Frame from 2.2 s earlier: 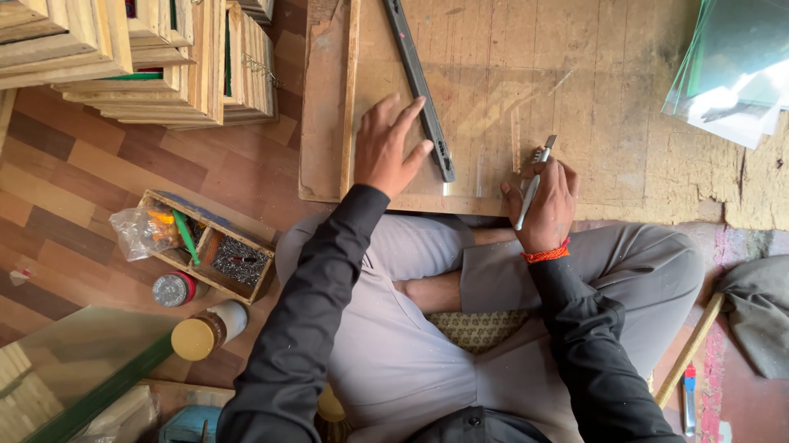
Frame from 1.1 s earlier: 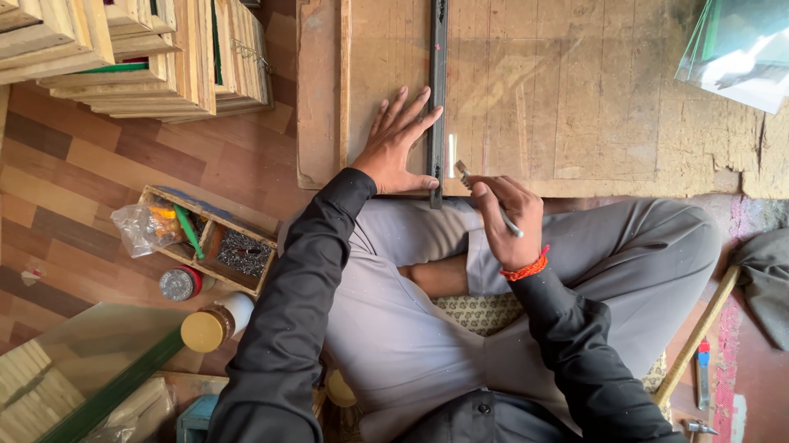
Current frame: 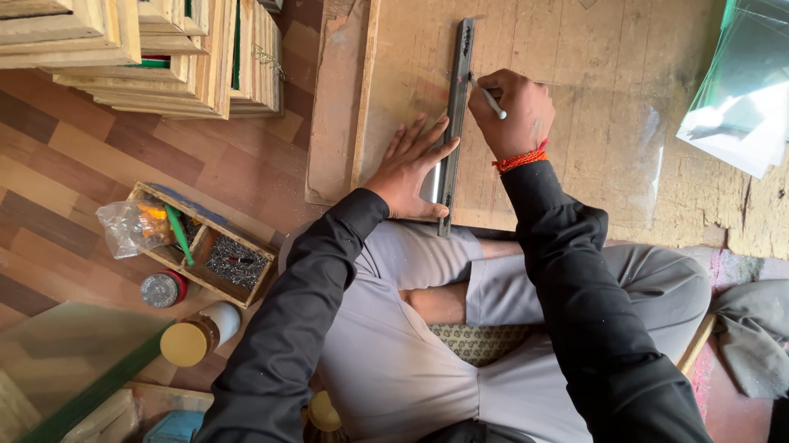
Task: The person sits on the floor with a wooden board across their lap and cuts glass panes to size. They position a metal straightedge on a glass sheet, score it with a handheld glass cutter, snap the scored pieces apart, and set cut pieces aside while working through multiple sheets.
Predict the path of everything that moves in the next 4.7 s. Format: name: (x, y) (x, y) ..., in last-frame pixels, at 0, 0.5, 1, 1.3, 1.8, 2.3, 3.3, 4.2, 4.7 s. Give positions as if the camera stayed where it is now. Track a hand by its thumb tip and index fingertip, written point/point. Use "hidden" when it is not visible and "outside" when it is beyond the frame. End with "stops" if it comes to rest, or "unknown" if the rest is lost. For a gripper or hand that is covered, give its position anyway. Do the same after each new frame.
dark metal straightedge: (455, 127) (455, 126) (455, 126) (460, 125) (531, 124) (573, 83) stops
silver glass cutter: (487, 96) (487, 85) (472, 234) (462, 238) (597, 235) (506, 230) (490, 231) outside (697, 152)
long clear glass sheet: (512, 150) (512, 150) (512, 150) (512, 150) (519, 159) (521, 165) (569, 177) (550, 167) (522, 157)
small clear glass pane: hidden hidden hidden hidden hidden hidden (467, 180) outside (746, 91)
left hand: (441, 216)/(456, 137) (443, 215)/(457, 137) (445, 220)/(455, 141) (449, 213)/(452, 135) (444, 230)/(461, 191) (457, 226)/(464, 199) (426, 199)/(423, 170) (491, 237)/(507, 198) (435, 203)/(449, 173)
right hand: (477, 92)/(482, 86) (469, 84)/(480, 84) (456, 224)/(461, 218) (439, 234)/(459, 221) (575, 222)/(597, 215) (476, 229)/(490, 209) (459, 236)/(475, 215) outside (675, 142)/(694, 125)

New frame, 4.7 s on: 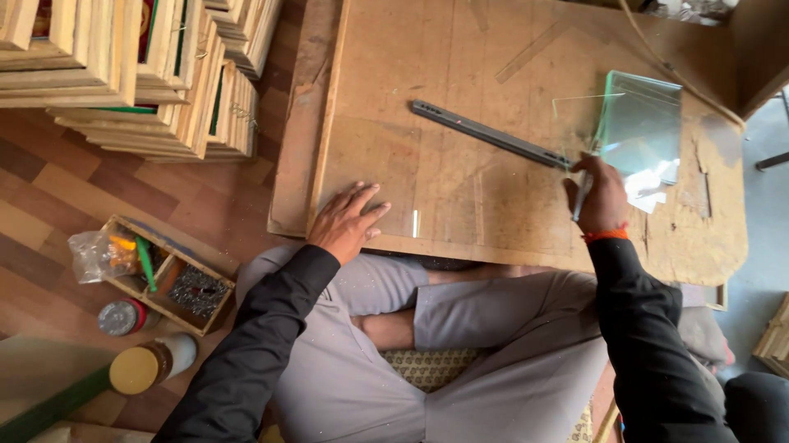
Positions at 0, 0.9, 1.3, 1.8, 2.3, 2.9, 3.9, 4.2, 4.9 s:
dark metal straightedge: (493, 135) (493, 135) (493, 135) (493, 135) (493, 135) (488, 128) (397, 174) stops
silver glass cutter: (583, 188) (601, 175) (611, 182) (630, 177) (642, 163) (543, 171) (438, 259) (413, 253) (417, 153)
long clear glass sheet: (444, 192) (449, 208) (448, 204) (451, 200) (459, 195) (443, 188) stops
small clear glass pane: (594, 138) (644, 147) (654, 148) (660, 145) (651, 132) (620, 132) stops
left hand: (375, 232)/(385, 206) (376, 230)/(388, 204) (375, 228)/(386, 202) (378, 229)/(386, 201) (380, 230)/(391, 203) (387, 215)/(382, 194) (394, 243)/(396, 166) stops
right hand: (567, 182)/(577, 167) (569, 195)/(594, 167) (581, 213)/(604, 176) (605, 201)/(624, 171) (638, 170)/(635, 155) (537, 173)/(538, 165) (427, 244)/(428, 242) (405, 250)/(410, 240) (409, 148)/(414, 143)

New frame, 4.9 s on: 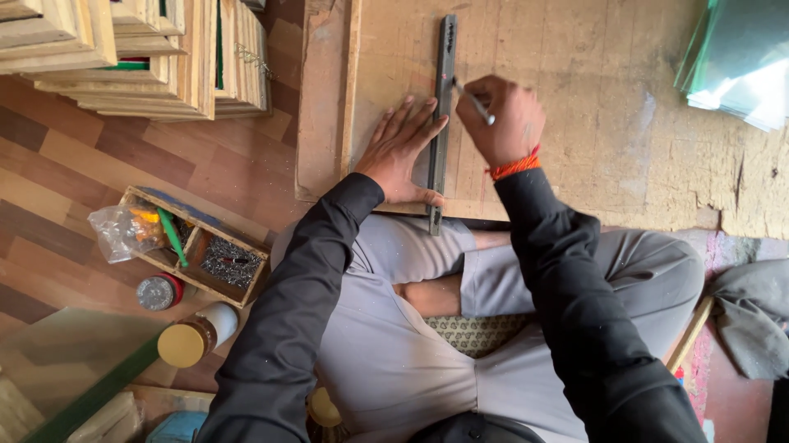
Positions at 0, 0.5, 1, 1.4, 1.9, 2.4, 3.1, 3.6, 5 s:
dark metal straightedge: (441, 124) (442, 123) (443, 124) (442, 126) (481, 145) (512, 157) stops
silver glass cutter: (473, 102) (473, 65) (469, 152) (459, 214) (517, 232) (517, 238) (526, 181) (579, 142) (742, 124)
long clear glass sheet: (499, 145) (499, 145) (499, 145) (499, 145) (500, 139) (503, 149) (501, 150) (558, 163) (513, 148)
small clear glass pane: hidden hidden hidden hidden hidden hidden hidden (400, 159) (759, 61)
left hand: (442, 210)/(444, 113) (439, 207)/(442, 112) (439, 206)/(443, 113) (441, 208)/(443, 115) (465, 186)/(461, 115) (434, 221)/(449, 169) (454, 212)/(442, 159) (435, 193)/(428, 151) (439, 167)/(440, 136)
right hand: (464, 97)/(469, 89) (461, 60)/(467, 57) (455, 150)/(459, 148) (443, 210)/(453, 210) (494, 220)/(509, 216) (503, 226)/(496, 216) (488, 173)/(514, 172) (547, 138)/(569, 131) (692, 114)/(728, 108)

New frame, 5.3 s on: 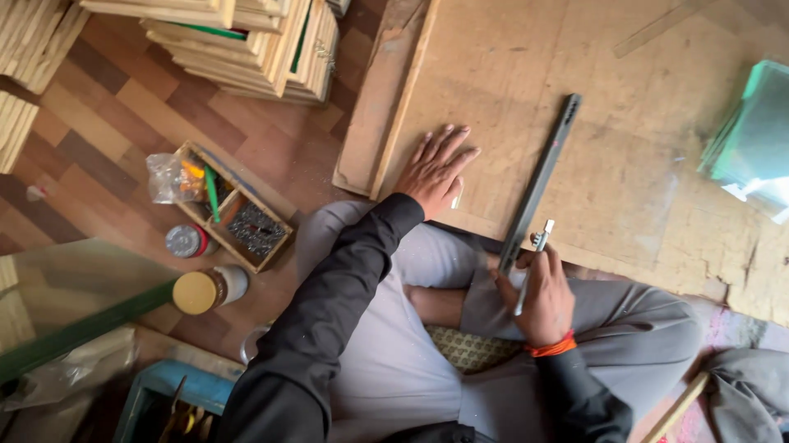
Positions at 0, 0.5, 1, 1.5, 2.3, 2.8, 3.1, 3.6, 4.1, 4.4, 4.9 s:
dark metal straightedge: (539, 185) (469, 149) (472, 155) (473, 154) (473, 150) (471, 152) (471, 156) (509, 152) (543, 151) stops
silver glass cutter: (533, 267) (463, 241) (495, 247) (489, 196) (517, 85) (474, 233) (480, 236) (530, 244) (498, 232) (502, 234) (505, 229)
long clear glass sheet: (524, 175) (521, 179) (521, 179) (521, 179) (521, 179) (521, 179) (521, 179) (521, 179) (524, 187) (526, 185) (535, 202)
left hand: (457, 179)/(474, 149) (459, 210)/(472, 149) (453, 232)/(475, 159) (453, 235)/(475, 158) (451, 229)/(474, 155) (453, 230)/(473, 157) (456, 229)/(471, 154) (439, 230)/(467, 202) (449, 231)/(474, 187) (453, 231)/(473, 186) (463, 226)/(478, 201)
right hand: (499, 275)/(524, 263) (434, 246)/(455, 239) (488, 238)/(493, 224) (478, 191)/(485, 183) (502, 89)/(511, 87) (464, 223)/(468, 223) (461, 225)/(472, 216) (517, 242)/(525, 237) (471, 238)/(493, 218) (472, 239)/(497, 219) (482, 221)/(502, 207)

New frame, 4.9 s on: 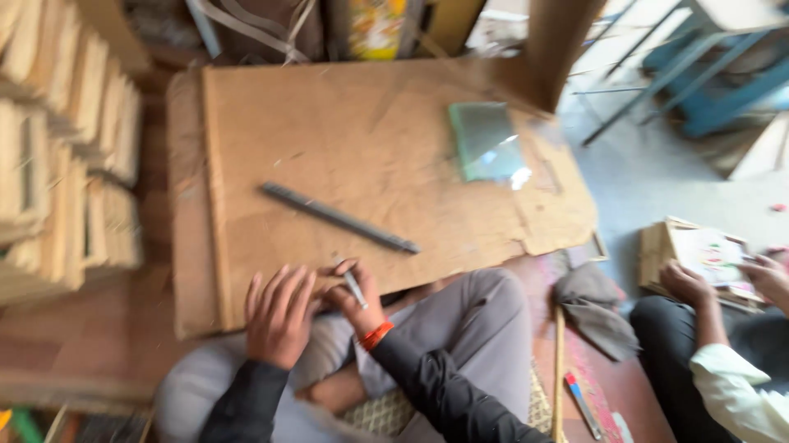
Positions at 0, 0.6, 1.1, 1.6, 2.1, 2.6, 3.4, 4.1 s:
dark metal straightedge: (339, 218) (339, 218) (339, 218) (269, 219) (267, 211) (291, 224) (289, 223) (285, 220)
silver glass cutter: (353, 285) (486, 217) (531, 191) (415, 257) (404, 265) (401, 266) (334, 310) (313, 211)
long clear glass sheet: (357, 255) (390, 252) (357, 240) (330, 237) (321, 240) (323, 246) stops
small clear glass pane: (308, 265) (483, 182) (490, 153) (477, 150) stops
left hand: (313, 303)/(311, 277) (394, 310)/(390, 272) (333, 283)/(317, 257) (292, 282)/(274, 264) (306, 262)/(286, 222) (320, 303)/(304, 240) stops
right hand: (331, 290)/(340, 271) (464, 206)/(478, 195) (514, 174)/(530, 166) (404, 271)/(407, 251) (391, 273)/(395, 259) (387, 273)/(394, 257) (317, 308)/(322, 297) (303, 209)/(307, 205)

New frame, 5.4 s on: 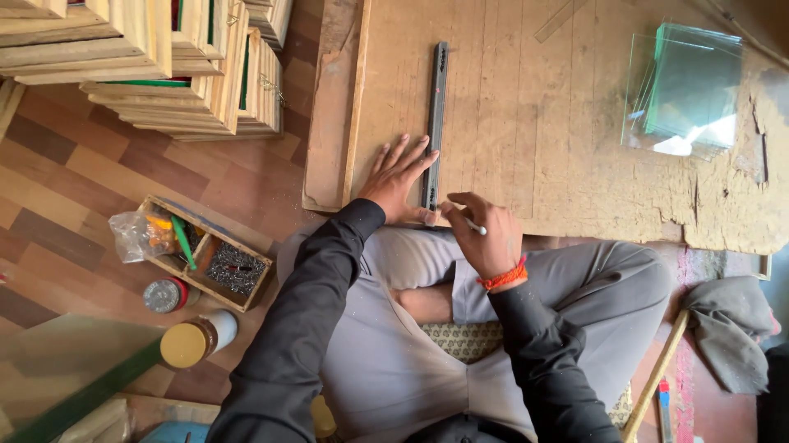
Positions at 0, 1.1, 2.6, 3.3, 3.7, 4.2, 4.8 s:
dark metal straightedge: (435, 132) (543, 116) (543, 116) (543, 116) (532, 108) (526, 125) (436, 145)
silver glass cutter: (462, 218) (502, 224) (682, 178) (461, 217) (582, 175) (547, 208) (467, 238)
long clear glass sheet: (446, 166) (498, 182) (462, 169) (411, 162) (410, 157) (410, 158) (414, 163)
small clear glass pane: hidden (411, 170) (678, 116) (672, 125) stops
left hand: (435, 226)/(435, 151) (448, 215)/(443, 184) (459, 214)/(448, 181) (416, 185)/(407, 156) (439, 195)/(438, 158) (437, 194)/(437, 155) (430, 226)/(435, 156)
right hand: (447, 207)/(451, 200) (475, 219)/(496, 213) (655, 160)/(688, 149) (447, 221)/(452, 211) (561, 181)/(574, 167) (527, 212)/(539, 201) (443, 234)/(453, 221)

